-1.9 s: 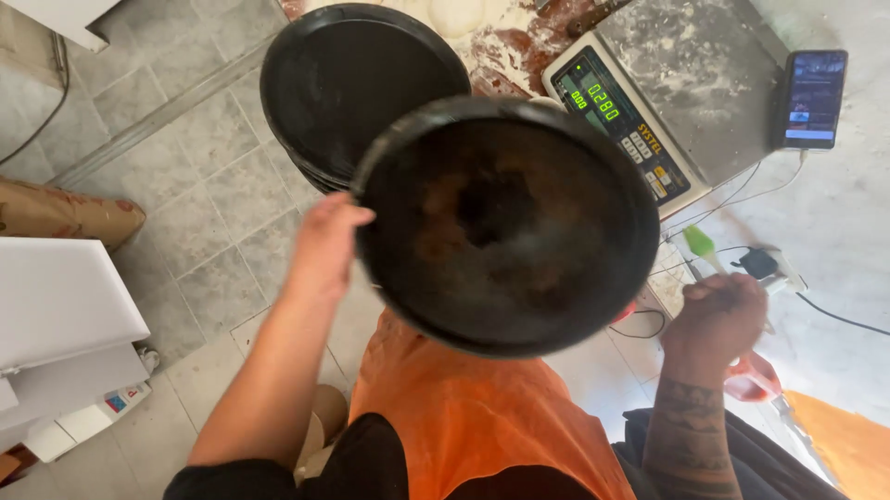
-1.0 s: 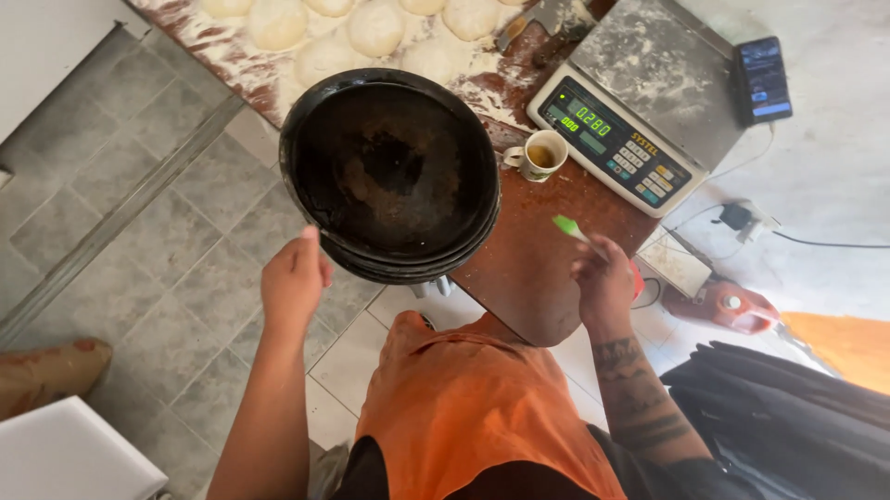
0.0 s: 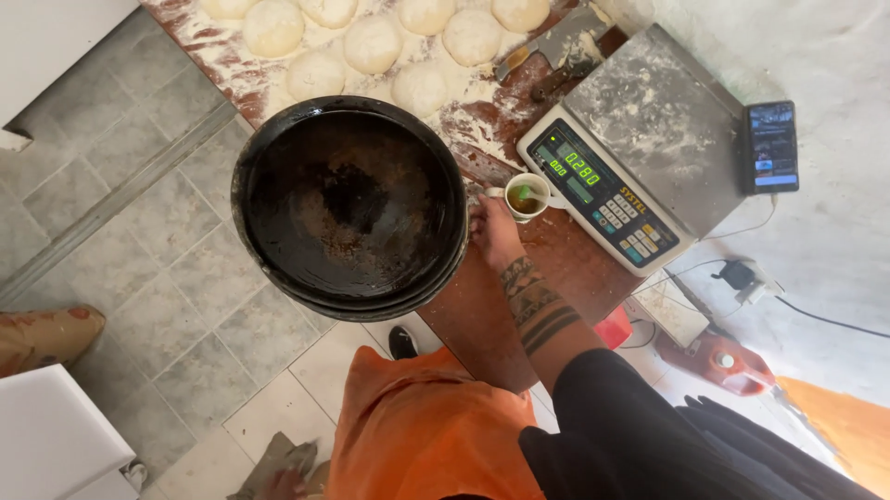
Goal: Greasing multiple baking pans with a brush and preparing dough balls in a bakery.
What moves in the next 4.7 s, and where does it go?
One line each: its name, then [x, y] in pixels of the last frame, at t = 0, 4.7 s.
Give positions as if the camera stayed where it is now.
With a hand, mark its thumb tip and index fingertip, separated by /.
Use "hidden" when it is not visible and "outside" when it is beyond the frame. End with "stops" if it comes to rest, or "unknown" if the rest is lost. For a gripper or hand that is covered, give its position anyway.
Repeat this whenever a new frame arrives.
round black baking pan: [349, 200] [447, 235]
stack of black baking pans: [353, 217] [438, 251]
left hand: [313, 484]/[299, 457] [102, 125]/[100, 117]
right hand: [480, 198]/[480, 193] [131, 300]/[141, 307]

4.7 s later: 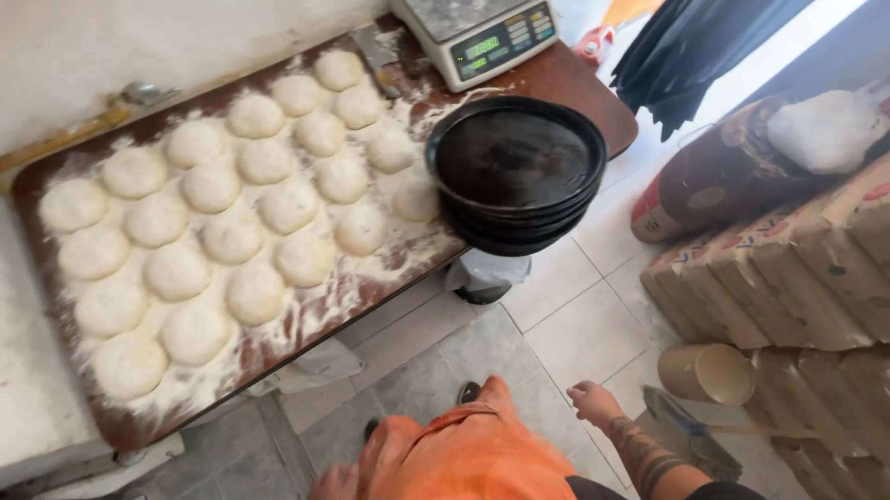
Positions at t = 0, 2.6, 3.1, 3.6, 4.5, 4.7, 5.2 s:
right hand: [568, 386]/[569, 392] outside outside outside [549, 314]/[518, 308] [482, 362]/[461, 355] [253, 405]/[250, 390]

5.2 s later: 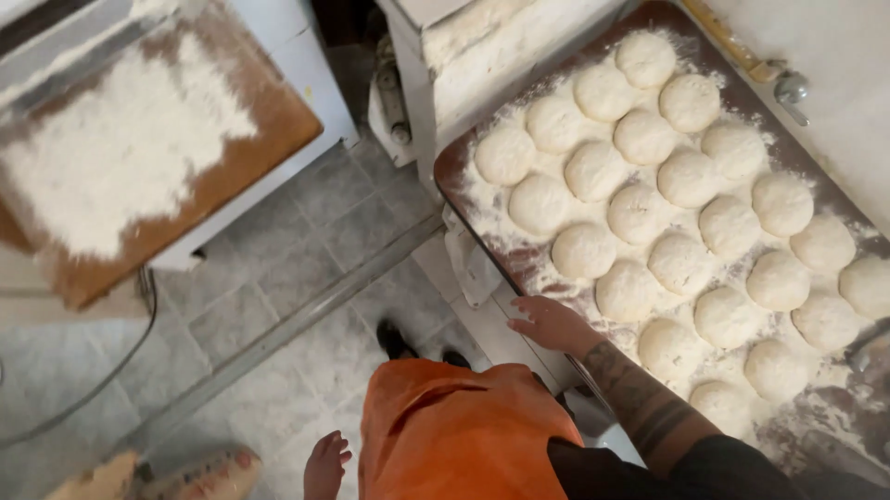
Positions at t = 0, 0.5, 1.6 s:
left hand: [337, 438]/[341, 433] [387, 197]/[388, 194] [536, 152]/[554, 131]
right hand: [510, 323]/[514, 302] [511, 225]/[535, 207] [525, 157]/[548, 139]

